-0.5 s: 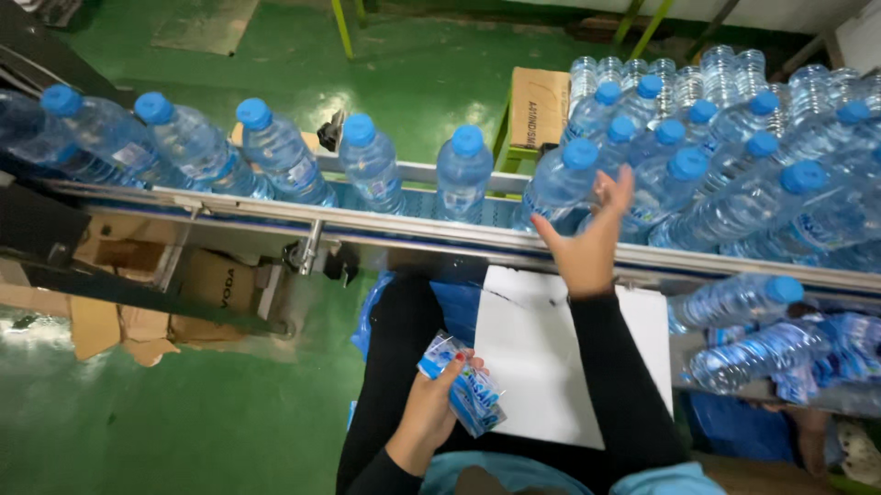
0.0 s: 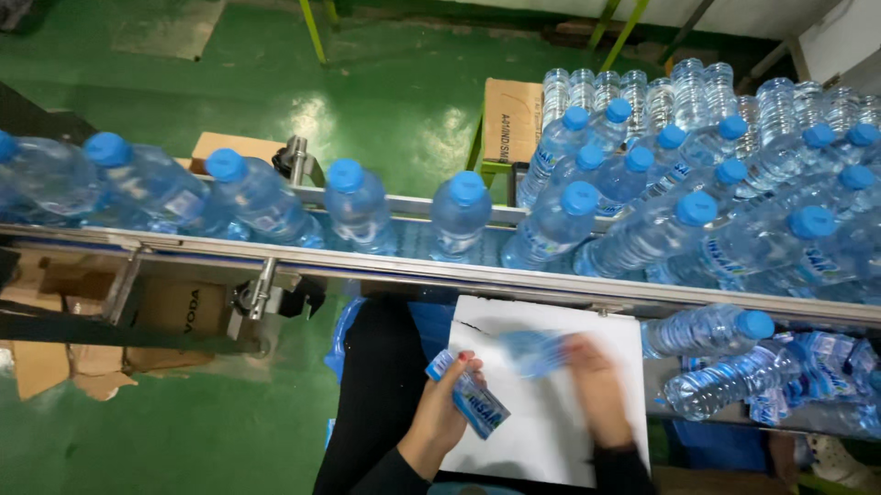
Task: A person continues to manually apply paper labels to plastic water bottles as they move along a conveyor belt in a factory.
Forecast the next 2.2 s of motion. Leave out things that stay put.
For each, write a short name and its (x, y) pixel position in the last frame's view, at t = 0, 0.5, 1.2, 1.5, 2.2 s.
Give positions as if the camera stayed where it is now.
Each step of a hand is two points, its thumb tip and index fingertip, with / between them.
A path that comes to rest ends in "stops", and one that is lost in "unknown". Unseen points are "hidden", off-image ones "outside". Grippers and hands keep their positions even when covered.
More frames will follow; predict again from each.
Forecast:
stack of blue bottle labels: (468, 393) (456, 396) (460, 400) (491, 396) (510, 406)
single blue bottle label: (533, 353) (612, 234) hidden hidden hidden
left hand: (468, 371)/(468, 364) (458, 377)/(462, 371) (465, 381)/(470, 373) (500, 382)/(494, 372) (516, 386)/(524, 380)
right hand: (576, 358)/(576, 353) (582, 244)/(650, 214) (511, 325)/(547, 283) (521, 413)/(532, 390) (715, 242)/(733, 249)

